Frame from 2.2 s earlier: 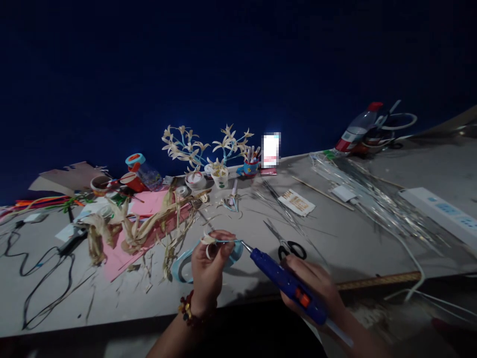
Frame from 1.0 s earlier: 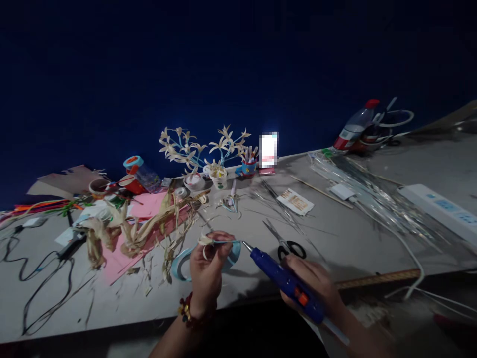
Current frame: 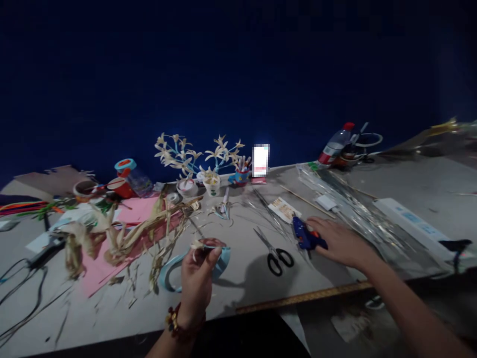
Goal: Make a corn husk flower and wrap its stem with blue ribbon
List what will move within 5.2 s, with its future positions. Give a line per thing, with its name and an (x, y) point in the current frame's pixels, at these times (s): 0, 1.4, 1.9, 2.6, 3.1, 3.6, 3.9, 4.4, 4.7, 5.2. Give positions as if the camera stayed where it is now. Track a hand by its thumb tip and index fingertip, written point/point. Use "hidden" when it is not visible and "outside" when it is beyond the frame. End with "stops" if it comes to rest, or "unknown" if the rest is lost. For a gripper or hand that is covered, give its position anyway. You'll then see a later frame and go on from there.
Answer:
corn husk flower with stem: (203, 247) (209, 267) (214, 284) (211, 271) (199, 261) (197, 243) (195, 242) (205, 245) (205, 247) (202, 251)
light blue ribbon: (170, 270) (241, 281) (241, 275) (242, 285) (235, 271) (225, 278) (217, 287) (218, 268) (225, 263) (226, 267)
left hand: (217, 247)/(214, 246) (226, 269)/(231, 272) (231, 285)/(238, 285) (227, 276)/(232, 281) (217, 269)/(217, 271) (209, 249)/(206, 247) (207, 245)/(203, 243) (216, 248)/(211, 248) (219, 251)/(215, 249) (216, 252)/(216, 253)
right hand: (314, 241)/(302, 224) (240, 264)/(244, 266) (236, 267)/(245, 269) (244, 273)/(235, 268) (241, 253)/(237, 250) (246, 311)/(232, 316) (236, 313)/(229, 304) (222, 258)/(225, 263) (225, 259)/(232, 266) (233, 259)/(233, 269)

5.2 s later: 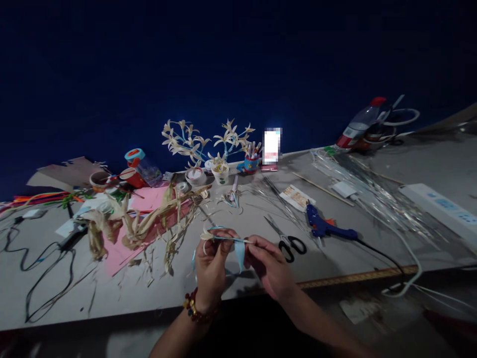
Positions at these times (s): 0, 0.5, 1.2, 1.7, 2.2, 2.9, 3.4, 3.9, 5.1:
black-handled scissors: (286, 241) (286, 241) (286, 241) (287, 242) (283, 241) (250, 254) (250, 252) (250, 252) (270, 235)
corn husk flower with stem: (215, 237) (215, 244) (214, 261) (203, 257) (206, 239) (213, 231) stops
light blue ribbon: (239, 253) (237, 259) (240, 273) (183, 281) (179, 270) (189, 252) stops
left hand: (229, 238)/(229, 239) (230, 244)/(229, 245) (231, 260)/(231, 263) (217, 256)/(215, 255) (219, 237)/(218, 238) (226, 230)/(225, 231) stops
right hand: (247, 245)/(247, 255) (244, 249)/(244, 246) (247, 266)/(246, 262) (291, 250)/(292, 246) (288, 248)/(288, 246) (248, 267)/(250, 262) (245, 264)/(253, 262) (246, 262)/(252, 263) (280, 240)/(279, 236)

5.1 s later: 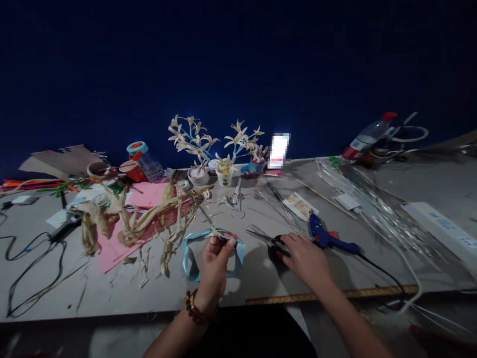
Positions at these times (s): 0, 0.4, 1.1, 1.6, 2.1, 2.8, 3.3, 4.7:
black-handled scissors: (271, 242) (272, 243) (278, 262) (277, 289) (281, 293) (283, 295) (281, 303) (280, 309)
corn husk flower with stem: (218, 234) (217, 234) (220, 235) (233, 240) (242, 242) (249, 244) (256, 255) (256, 261)
left hand: (234, 239)/(231, 238) (233, 240)/(229, 240) (235, 240)/(230, 240) (246, 246)/(240, 247) (256, 250)/(249, 252) (261, 253)/(254, 255) (268, 273)/(262, 272) (269, 283)/(263, 285)
right hand: (282, 249)/(281, 243) (281, 251)/(285, 249) (275, 271)/(288, 272) (278, 306)/(287, 305) (281, 305)/(290, 312) (284, 303)/(290, 314) (287, 310)/(278, 312) (278, 321)/(283, 326)

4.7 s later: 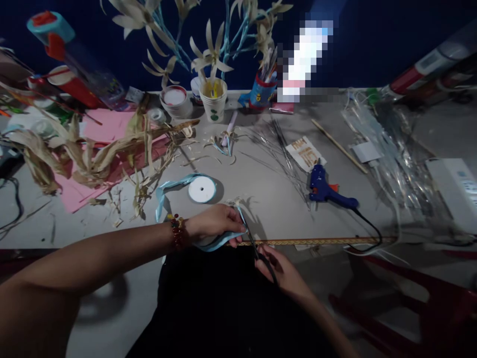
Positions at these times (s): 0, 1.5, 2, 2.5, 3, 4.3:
black-handled scissors: (256, 251) (251, 250) (251, 249) (251, 250) (251, 249) (258, 204)
light blue ribbon: (161, 203) (155, 206) (153, 206) (152, 207) (151, 207) (113, 239)
left hand: (250, 233)/(243, 234) (245, 233)/(240, 234) (250, 231)/(242, 231) (247, 232)/(242, 236) (246, 230)/(240, 233) (207, 215)/(212, 218)
right hand: (253, 261)/(256, 262) (246, 259)/(260, 261) (244, 256)/(260, 260) (244, 258)/(257, 261) (243, 257)/(258, 261) (248, 217)/(252, 217)

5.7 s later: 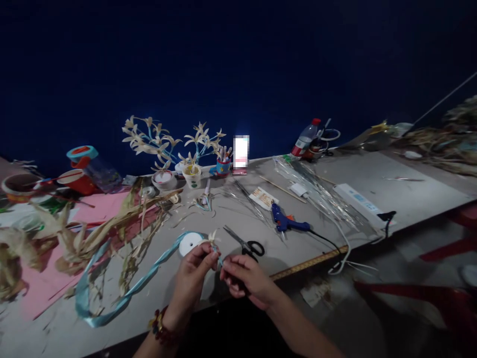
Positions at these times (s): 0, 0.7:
right hand: (223, 260)/(223, 273) (265, 230)/(263, 226)

